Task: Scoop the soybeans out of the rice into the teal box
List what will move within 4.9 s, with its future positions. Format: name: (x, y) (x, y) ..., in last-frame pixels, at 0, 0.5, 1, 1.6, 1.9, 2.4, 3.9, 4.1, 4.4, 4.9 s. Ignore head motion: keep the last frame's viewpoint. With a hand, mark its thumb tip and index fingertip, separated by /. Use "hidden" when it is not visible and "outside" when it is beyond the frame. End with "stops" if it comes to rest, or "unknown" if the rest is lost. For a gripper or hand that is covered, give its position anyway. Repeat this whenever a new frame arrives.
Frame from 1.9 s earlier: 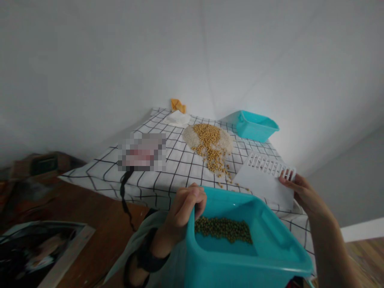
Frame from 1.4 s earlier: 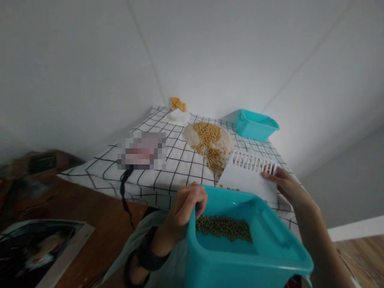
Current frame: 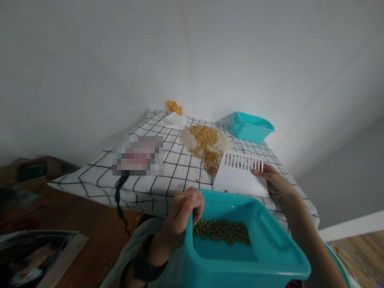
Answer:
teal plastic box: (240, 241) (240, 240) (239, 239) (220, 236) (221, 237) (221, 239) (238, 235) (238, 237) stops
white slotted plastic scraper: (242, 174) (242, 171) (245, 170) (228, 166) (231, 168) (239, 161) (265, 181) (259, 178) (259, 179) (245, 176)
left hand: (196, 192)/(190, 227) (196, 191)/(190, 226) (195, 190)/(190, 224) (175, 182)/(167, 222) (177, 184)/(168, 221) (174, 185)/(168, 223) (193, 185)/(187, 222) (191, 186)/(186, 223) stops
right hand: (252, 172)/(250, 168) (251, 169)/(250, 166) (254, 170)/(251, 166) (239, 166)/(238, 162) (241, 168)/(238, 163) (248, 161)/(247, 158) (276, 180)/(274, 178) (271, 178)/(268, 174) (270, 178)/(267, 175) (253, 175)/(249, 168)

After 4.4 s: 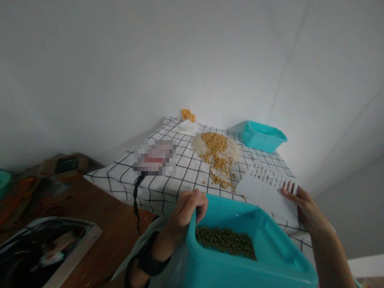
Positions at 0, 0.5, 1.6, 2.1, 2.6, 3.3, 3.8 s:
teal plastic box: (244, 245) (242, 247) (216, 241) (223, 236) (231, 235) (232, 244) (231, 249)
white slotted plastic scraper: (269, 190) (254, 185) (232, 178) (256, 174) (256, 181) stops
left hand: (201, 189)/(194, 225) (199, 188)/(192, 224) (177, 182)/(172, 218) (183, 185)/(176, 221) (193, 189)/(186, 224) (192, 190)/(185, 225) (191, 190)/(182, 226)
right hand: (281, 190)/(278, 187) (263, 185)/(259, 178) (243, 177)/(241, 174) (266, 176)/(263, 172) (267, 182)/(265, 181) stops

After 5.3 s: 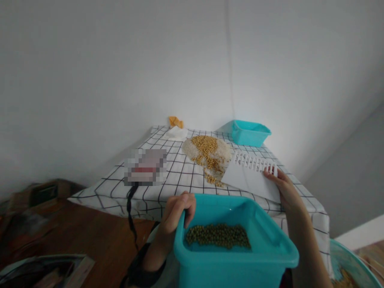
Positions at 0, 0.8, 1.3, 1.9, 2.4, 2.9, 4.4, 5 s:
white slotted plastic scraper: (253, 176) (251, 176) (249, 176) (244, 179) (247, 175) (240, 178) (234, 172) (238, 166)
right hand: (263, 173)/(262, 171) (262, 173)/(261, 170) (260, 173)/(259, 171) (254, 176)/(249, 173) (258, 174)/(254, 170) (250, 174)/(247, 172) (245, 168)/(244, 164) (249, 164)/(248, 160)

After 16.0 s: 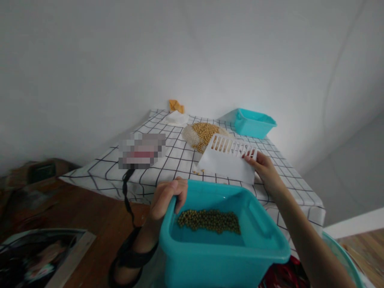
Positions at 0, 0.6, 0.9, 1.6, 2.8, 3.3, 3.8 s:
white slotted plastic scraper: (229, 158) (230, 159) (230, 158) (224, 165) (225, 164) (234, 155) (232, 161)
right hand: (245, 157)/(242, 156) (246, 159)/(243, 156) (245, 159)/(242, 157) (240, 163)/(235, 162) (241, 164)/(235, 158) (249, 155)/(245, 153) (247, 158)/(245, 158)

